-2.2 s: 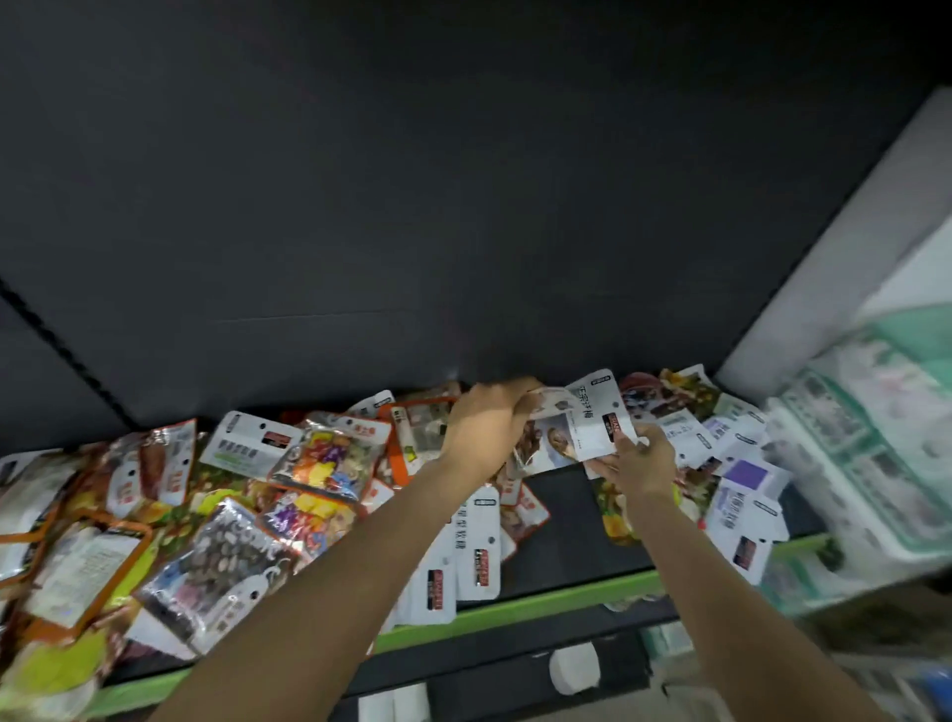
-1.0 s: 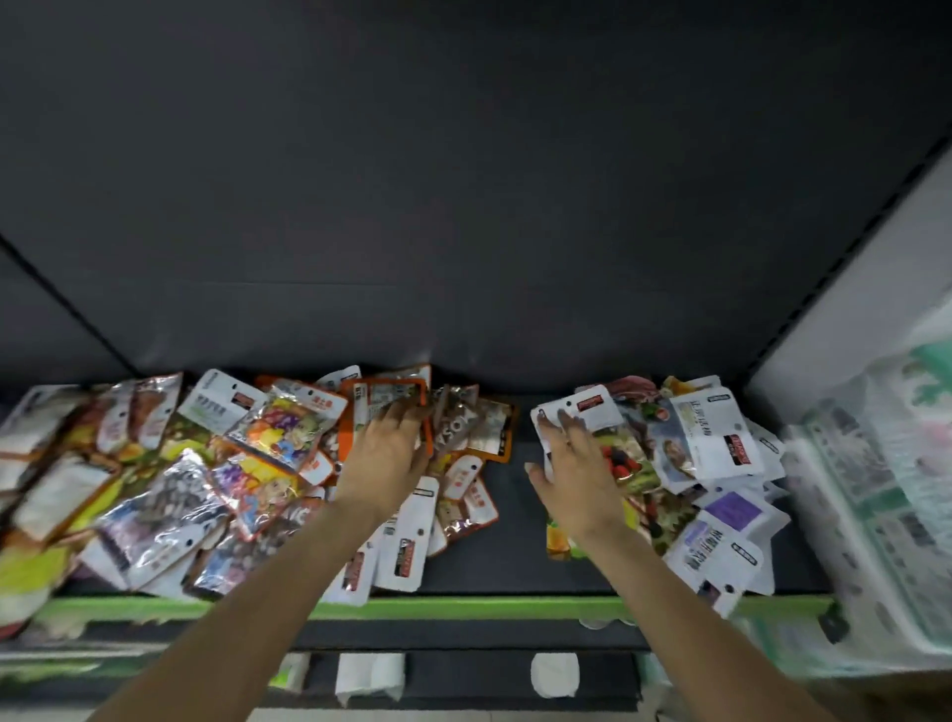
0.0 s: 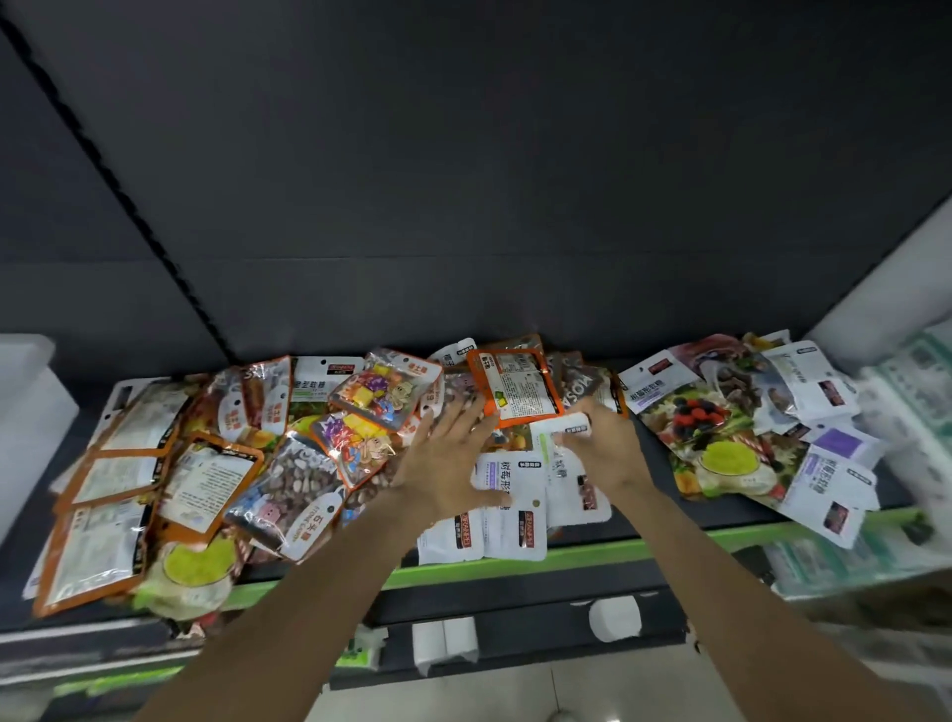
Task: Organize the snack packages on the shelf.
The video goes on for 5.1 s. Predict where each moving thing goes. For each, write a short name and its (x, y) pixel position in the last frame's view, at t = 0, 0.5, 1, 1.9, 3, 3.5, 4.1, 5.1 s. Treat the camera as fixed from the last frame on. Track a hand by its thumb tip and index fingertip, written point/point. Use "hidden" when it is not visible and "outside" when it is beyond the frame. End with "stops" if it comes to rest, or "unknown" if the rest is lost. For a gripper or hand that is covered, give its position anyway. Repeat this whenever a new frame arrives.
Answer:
white pouch with green drink picture: (573, 469) (640, 465) (755, 414) stops
white pouch with purple label: (510, 506) (510, 506) (508, 500) (643, 480) (687, 471) stops
white berry candy pouch: (451, 536) (451, 536) (451, 536) (451, 536) (451, 536) (483, 482) (657, 442) (657, 416)
bright orange-bordered snack packet: (516, 386) (516, 386) (516, 386) (516, 386) (516, 386) (516, 386) (516, 386) (395, 380)
left hand: (513, 488)/(494, 399) (545, 499)/(532, 413) (543, 491)/(528, 415) (572, 443)/(561, 375) (443, 521)/(419, 425) (454, 489)/(434, 409) (596, 469)/(582, 386) (467, 447)/(438, 372)
right hand: (553, 431)/(565, 422) (627, 444)/(625, 395) (650, 444)/(643, 397) (630, 428)/(631, 382) (454, 489)/(474, 446) (505, 435)/(514, 438) (695, 403)/(707, 363) (520, 421)/(539, 368)

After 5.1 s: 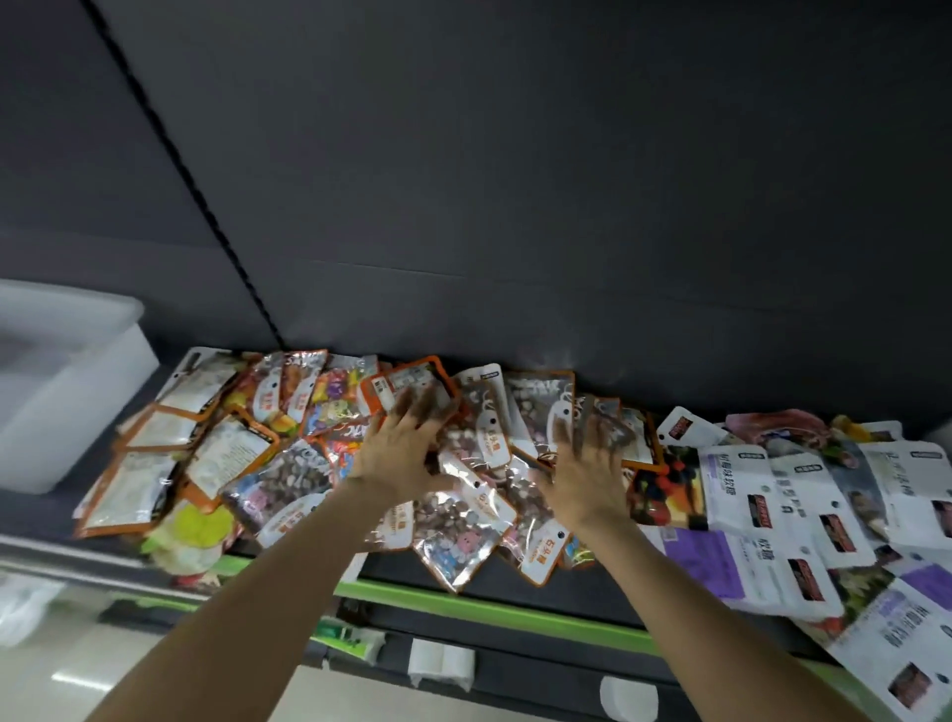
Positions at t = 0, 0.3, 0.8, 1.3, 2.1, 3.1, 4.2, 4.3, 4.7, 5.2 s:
white berry candy pouch: hidden hidden hidden hidden hidden hidden (382, 410) (410, 393) (668, 467) (730, 483)
bright orange-bordered snack packet: (411, 393) (412, 400) (407, 394) (407, 394) (407, 394) (295, 406) (248, 390) stops
left hand: (464, 477)/(452, 393) (361, 423)/(356, 388) (243, 455)/(205, 398) (211, 437)/(171, 350) (179, 425)/(193, 375) (275, 437)/(297, 383) (333, 496)/(357, 414) (357, 481)/(375, 405) (559, 497)/(570, 428) (615, 546)/(628, 447)
right hand: (528, 461)/(562, 409) (421, 434)/(423, 379) (303, 429)/(326, 389) (262, 408)/(275, 363) (256, 407)/(282, 361) (336, 416)/(358, 367) (399, 445)/(414, 431) (426, 428)/(442, 413) (691, 497)/(715, 470) (646, 530)/(664, 465)

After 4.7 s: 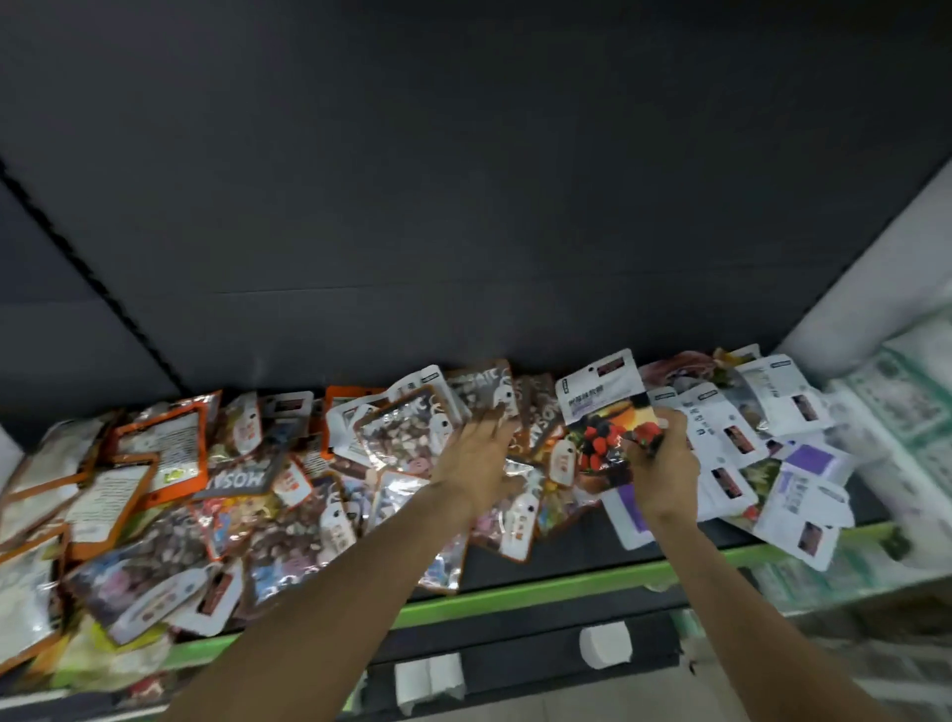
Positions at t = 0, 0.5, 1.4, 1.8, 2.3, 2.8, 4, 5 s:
white berry candy pouch: (610, 420) (656, 422) (646, 429) stops
white pouch with green label: hidden hidden hidden hidden (453, 412) (487, 408) (714, 389) (718, 386)
white pouch with brown label: (416, 387) (416, 387) (416, 387) (416, 387) (416, 387) (418, 409) (662, 404) (666, 406)
clear stone candy packet: (483, 392) (483, 392) (483, 392) (483, 392) (483, 392) (483, 392) (483, 392) (432, 390)
left hand: (525, 472)/(520, 408) (580, 503)/(570, 413) (464, 464)/(453, 402) (406, 458)/(370, 396) (395, 455)/(374, 396) (422, 366)/(422, 362) (638, 393)/(619, 368) (433, 435)/(433, 407)
right hand: (634, 440)/(646, 413) (602, 481)/(603, 422) (528, 451)/(535, 407) (453, 421)/(460, 392) (457, 401)/(462, 403) (532, 396)/(535, 394) (765, 429)/(729, 398) (516, 477)/(517, 399)

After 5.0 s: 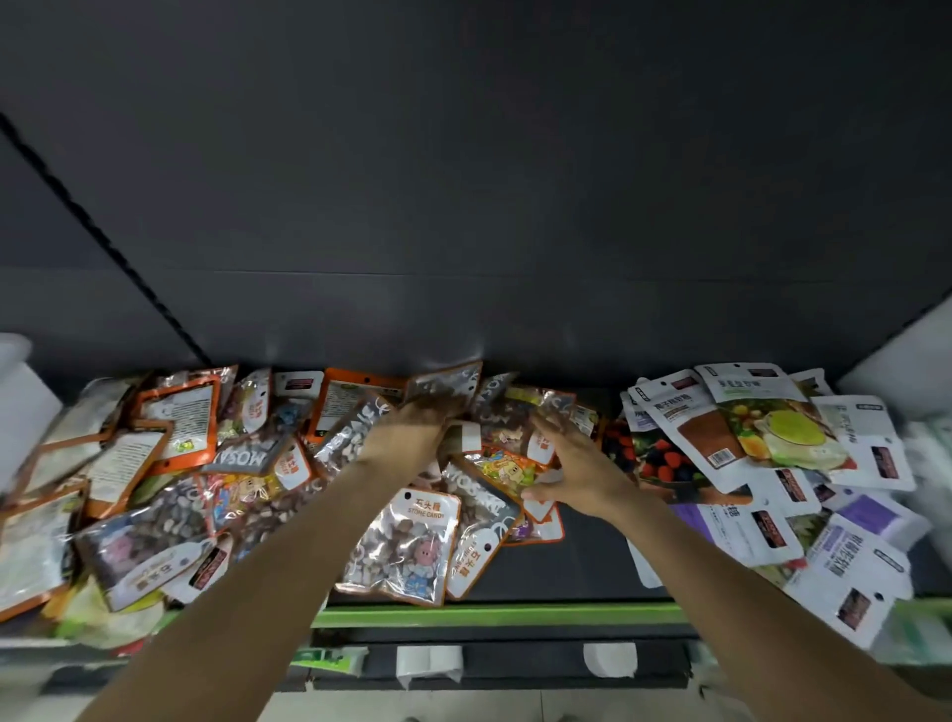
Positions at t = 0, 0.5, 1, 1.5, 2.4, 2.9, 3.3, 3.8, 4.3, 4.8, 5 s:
white pouch with olive label: (463, 438) (463, 438) (463, 438) (463, 438) (463, 438) (488, 415) (559, 393) (856, 373) (702, 424) (641, 415) (641, 415)
white pouch with pink bowl picture: hidden hidden hidden hidden hidden (408, 410) (466, 412) (686, 365) (770, 417) (786, 422) (786, 422)
clear stone candy packet: (402, 545) (402, 545) (402, 545) (402, 545) (392, 502) (393, 506) (393, 506) (393, 506) (393, 506) (386, 509) (383, 511)
clear stone candy packet: (479, 529) (479, 529) (479, 529) (479, 529) (479, 529) (479, 529) (479, 529) (479, 529) (479, 529) (465, 535) (446, 536)
colorful block candy packet: (518, 491) (518, 491) (518, 491) (518, 491) (518, 491) (518, 491) (518, 491) (518, 491) (518, 491) (531, 509) (516, 492)
colorful block candy packet: hidden (538, 418) (473, 376) (392, 385) (245, 401) stops
clear stone candy packet: (443, 387) (414, 370) (315, 353) (186, 397) (165, 403) stops
left hand: (438, 436)/(442, 406) (369, 365)/(372, 354) (245, 378)/(268, 331) (134, 438)/(169, 422) (355, 464)/(352, 409) (392, 394)/(397, 389) (468, 341)/(475, 349) (701, 281)/(713, 287) (727, 484)/(735, 455) (462, 515)/(439, 438) (410, 530)/(394, 449)
right hand: (521, 491)/(533, 406) (519, 467)/(520, 414) (497, 378)/(488, 369) (254, 433)/(258, 400) (465, 441)/(471, 407) (542, 387)/(546, 391) (614, 375)/(618, 387) (930, 380)/(909, 372) (770, 468)/(758, 428) (518, 507)/(519, 450) (462, 532)/(480, 460)

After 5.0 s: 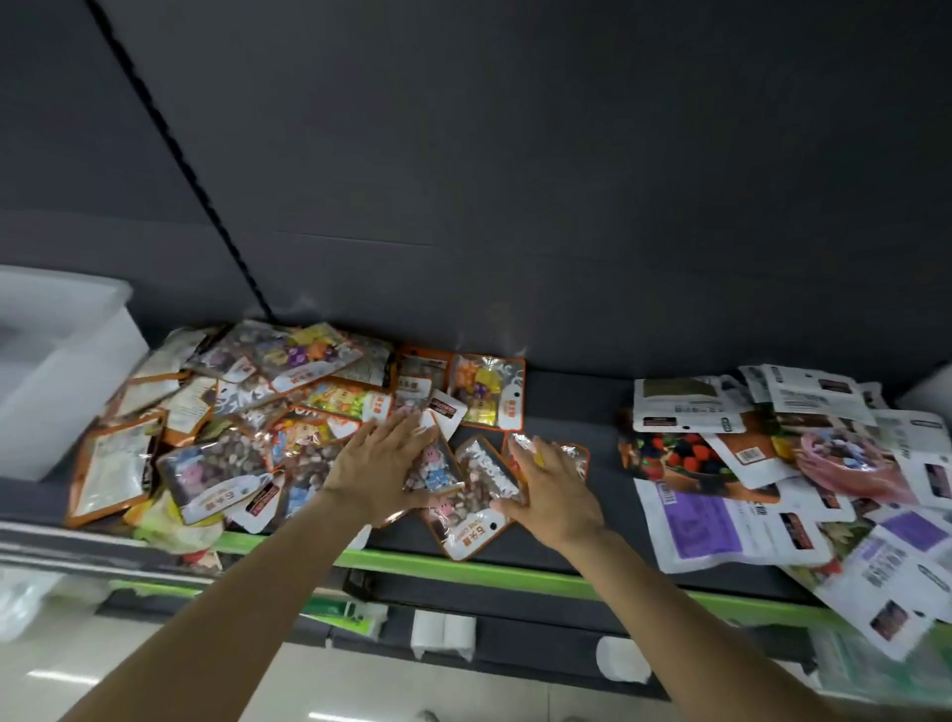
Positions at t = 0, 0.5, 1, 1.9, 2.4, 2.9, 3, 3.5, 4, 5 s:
white pouch with pink bowl picture: (442, 412) (438, 424) (544, 393) (704, 421) (715, 418) (672, 424) stops
clear stone candy packet: (419, 469) (369, 478) stops
clear stone candy packet: (476, 500) (468, 504) (468, 504) (457, 476) (488, 507) (465, 501) (462, 499) (457, 506) stops
colorful block candy packet: (547, 464) (534, 478) (534, 478) (546, 486) (542, 452) stops
colorful block candy packet: (308, 356) (308, 356) (308, 356) (308, 356) (308, 356) (308, 356) (308, 356) (354, 362) (430, 420) hidden
left hand: (444, 488)/(435, 413) (388, 481)/(384, 386) (476, 417)/(451, 363) (577, 482)/(544, 408) (537, 464)/(503, 398) (377, 419)/(326, 339) (370, 427)/(314, 342) (359, 389)/(346, 371) (357, 427)/(341, 372) (299, 316)/(315, 314)
right hand: (492, 496)/(514, 433) (444, 404)/(456, 398) (593, 364)/(598, 362) (669, 459)/(706, 400) (639, 443)/(668, 404) (430, 447)/(456, 385) (427, 454)/(464, 389) (439, 412)/(441, 364) (458, 430)/(465, 392) (436, 407)/(448, 372)

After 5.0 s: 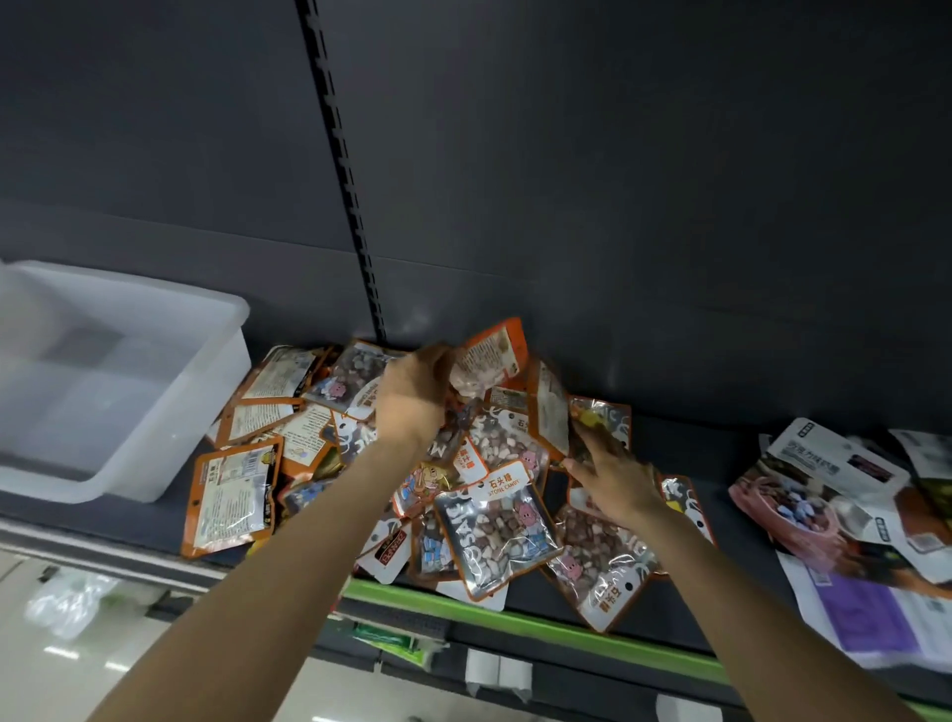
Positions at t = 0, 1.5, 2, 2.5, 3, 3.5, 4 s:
colorful block candy packet: hidden hidden hidden (544, 506) (543, 475) (554, 479) hidden
clear stone candy packet: (503, 436) (502, 442) (586, 425) (551, 437) (600, 435) (608, 448) hidden
clear stone candy packet: (434, 543) (434, 543) (434, 543) (434, 543) (434, 543) (445, 534) (633, 468)
left hand: (443, 355)/(453, 351) (447, 424)/(441, 422) (517, 417)/(522, 411) (479, 541)/(482, 441) (458, 510)/(459, 451) (477, 462)/(479, 464) (597, 447)/(595, 438)
right hand: (565, 456)/(572, 416) (506, 479)/(538, 409) (637, 427)/(645, 422) (568, 470)/(584, 417) (534, 500)/(563, 421) (553, 509)/(578, 432) (676, 453)/(681, 411)

